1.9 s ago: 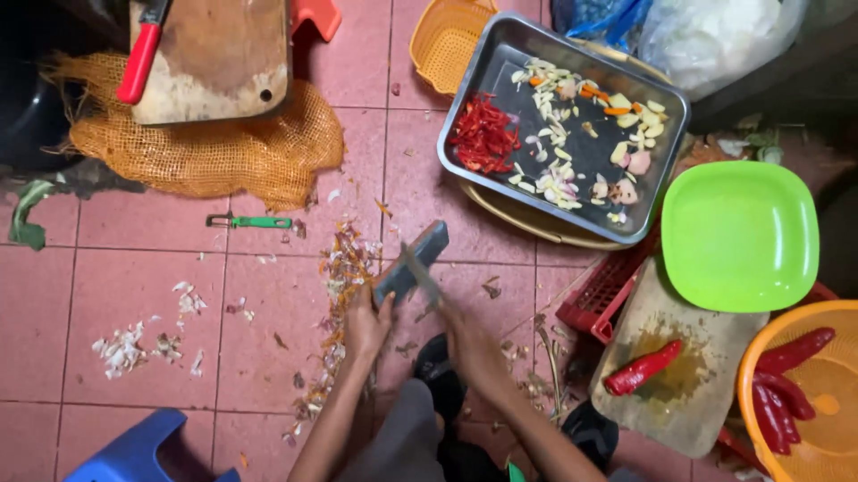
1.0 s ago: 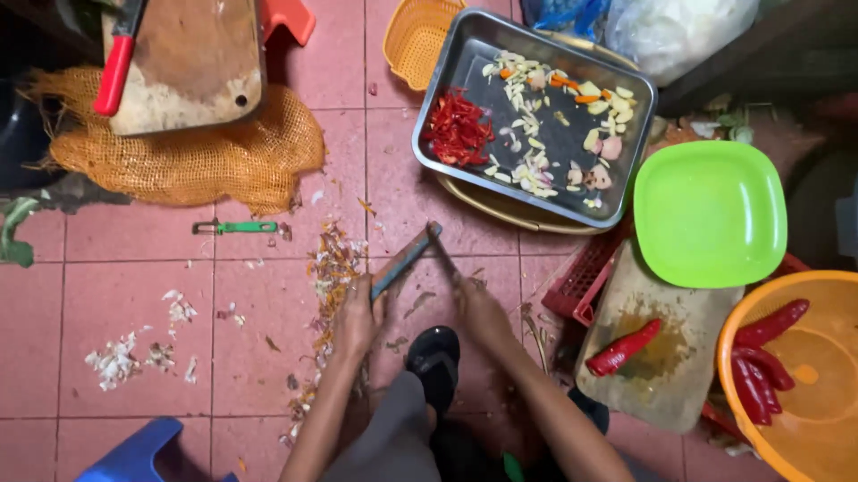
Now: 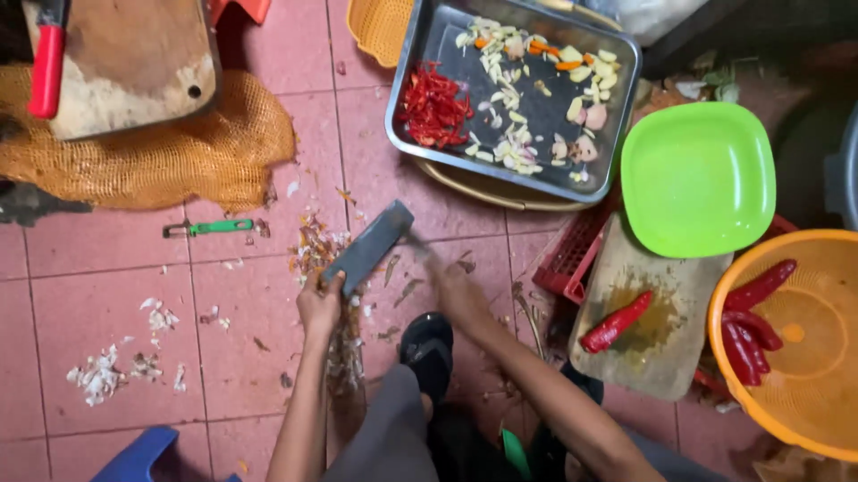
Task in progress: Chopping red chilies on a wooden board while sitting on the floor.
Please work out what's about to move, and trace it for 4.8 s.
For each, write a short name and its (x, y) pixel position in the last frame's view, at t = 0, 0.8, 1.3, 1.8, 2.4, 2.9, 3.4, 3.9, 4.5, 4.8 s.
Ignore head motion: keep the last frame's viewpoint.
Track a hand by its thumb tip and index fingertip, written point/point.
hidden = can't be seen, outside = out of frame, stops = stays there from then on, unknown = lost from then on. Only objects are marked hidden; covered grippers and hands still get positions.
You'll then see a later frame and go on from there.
grey sharpening stone: (366, 249) (366, 264) (360, 258) (371, 261) (383, 262) (381, 269) (382, 278) (378, 263) (379, 255) (379, 253)
yellow-handled knife: (426, 257) (401, 272) (422, 242) (405, 300) (433, 263) (459, 271) (457, 283) (425, 265) (466, 270) (464, 272)
left hand: (341, 279)/(331, 280) (336, 286)/(327, 288) (335, 287)/(323, 284) (338, 281)/(334, 297) (361, 294)/(343, 282) (357, 304)/(343, 281) (360, 308)/(347, 285) (362, 297)/(344, 280) (355, 295)/(339, 277) (352, 293)/(337, 273)
right hand: (436, 285)/(427, 266) (427, 282)/(424, 279) (432, 281)/(422, 267) (448, 289)/(441, 282) (447, 275)/(444, 288) (472, 292)/(469, 291) (476, 293)/(475, 306) (429, 275)/(425, 270) (458, 282)/(456, 280) (456, 280)/(454, 281)

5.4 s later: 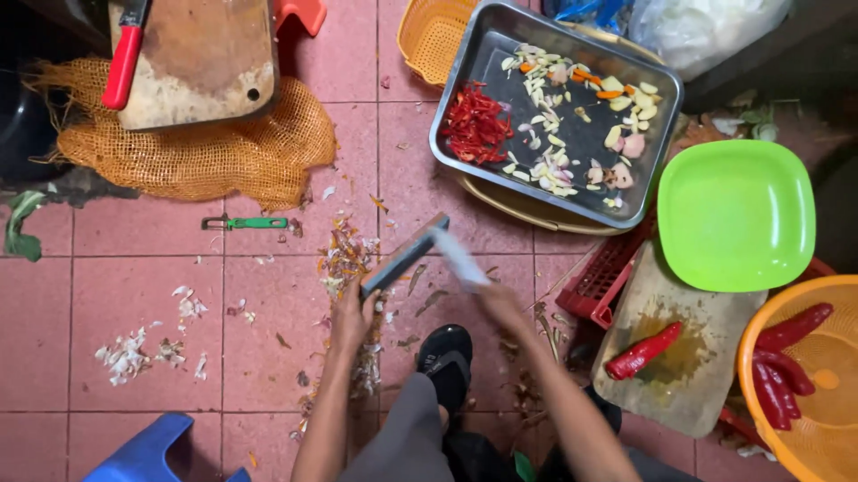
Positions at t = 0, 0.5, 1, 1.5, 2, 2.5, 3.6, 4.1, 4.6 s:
yellow-handled knife: (469, 270) (445, 271) (480, 280) (418, 268) (484, 269) (436, 284) (483, 275) (426, 305) (438, 273)
right hand: (471, 284)/(471, 289) (461, 288)/(457, 292) (471, 286)/(466, 288) (443, 286)/(442, 287) (473, 283)/(468, 285) (453, 297)/(453, 297) (484, 287)/(483, 292) (442, 320)/(430, 298) (454, 292)/(445, 266)

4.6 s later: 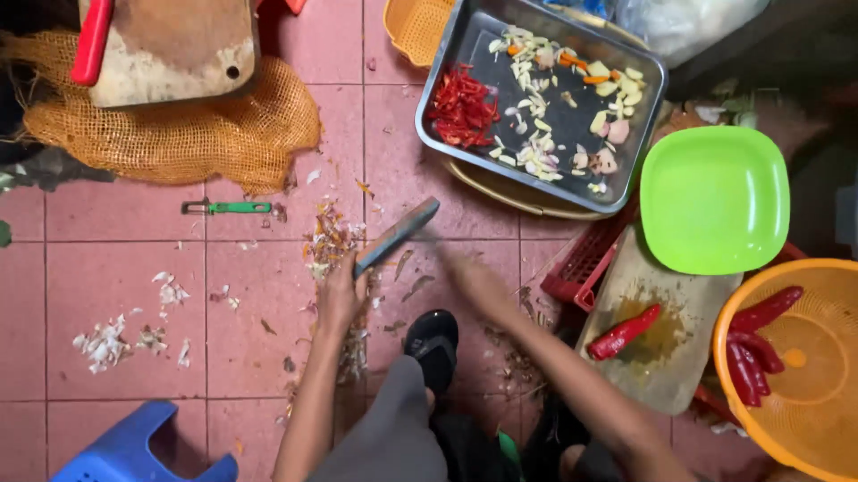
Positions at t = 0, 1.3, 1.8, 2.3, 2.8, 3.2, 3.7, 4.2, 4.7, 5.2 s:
grey sharpening stone: (395, 237) (386, 255) (384, 222) (361, 212) (366, 223) (353, 217) (133, 378) outside hidden hidden
yellow-handled knife: (440, 254) (417, 259) (419, 265) (405, 215) (421, 258) (446, 254) (488, 204) (517, 247) (678, 375) (627, 346)
large red chili: (623, 333) (623, 333) (623, 333) (623, 333) (623, 333) (623, 333) (623, 333) (623, 333) (623, 333) (627, 304)
left hand: (364, 280)/(354, 256) (358, 275)/(339, 247) (355, 251)/(339, 236) (336, 244)/(320, 231) (339, 252)/(320, 236) (327, 251)/(310, 244) (156, 429)/(153, 430) (144, 455)/(154, 440) (370, 335)/(367, 300) (630, 316)/(636, 306)
right hand: (455, 274)/(447, 247) (438, 290)/(430, 279) (442, 297)/(428, 274) (427, 252)/(419, 229) (430, 244)/(423, 231) (469, 270)/(465, 264) (496, 233)/(502, 200) (521, 273)/(518, 250) (673, 396)/(667, 385) (604, 378)/(643, 349)

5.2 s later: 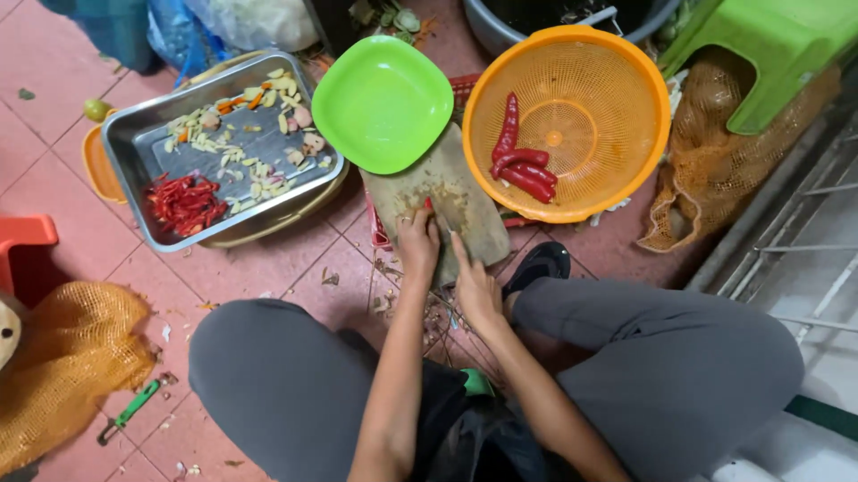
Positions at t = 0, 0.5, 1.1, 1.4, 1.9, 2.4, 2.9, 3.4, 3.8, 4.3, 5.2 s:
right hand: (465, 275)/(461, 233) (458, 279)/(451, 238) (467, 278)/(456, 239) (458, 268)/(441, 226) (463, 280)/(447, 236) (467, 285)/(454, 244) (465, 284)/(462, 247) (472, 277)/(477, 250) (460, 274)/(475, 279) stops

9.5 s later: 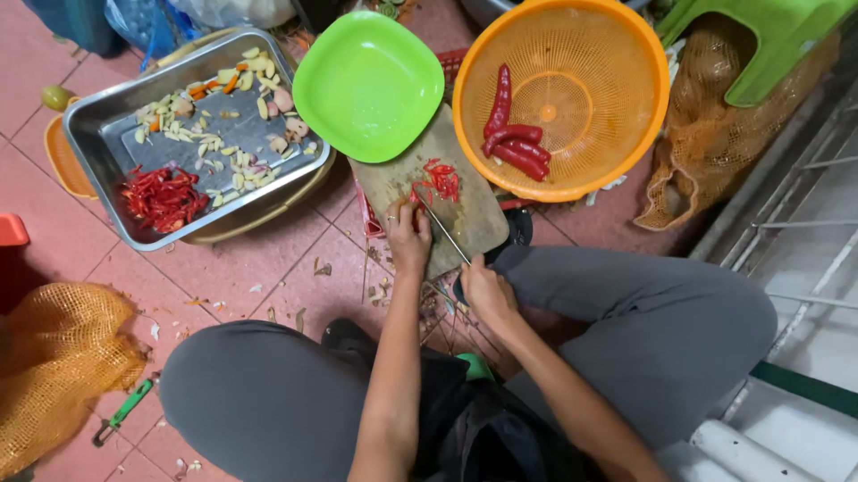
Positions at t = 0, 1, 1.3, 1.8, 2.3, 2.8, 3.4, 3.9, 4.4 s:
right hand: (464, 268)/(477, 270) (450, 257)/(463, 256) (467, 273)/(479, 275) (452, 257)/(465, 256) (459, 267)/(472, 270) (465, 271)/(477, 274) (461, 267)/(473, 265) (462, 257)/(474, 260) (457, 258)/(470, 260)

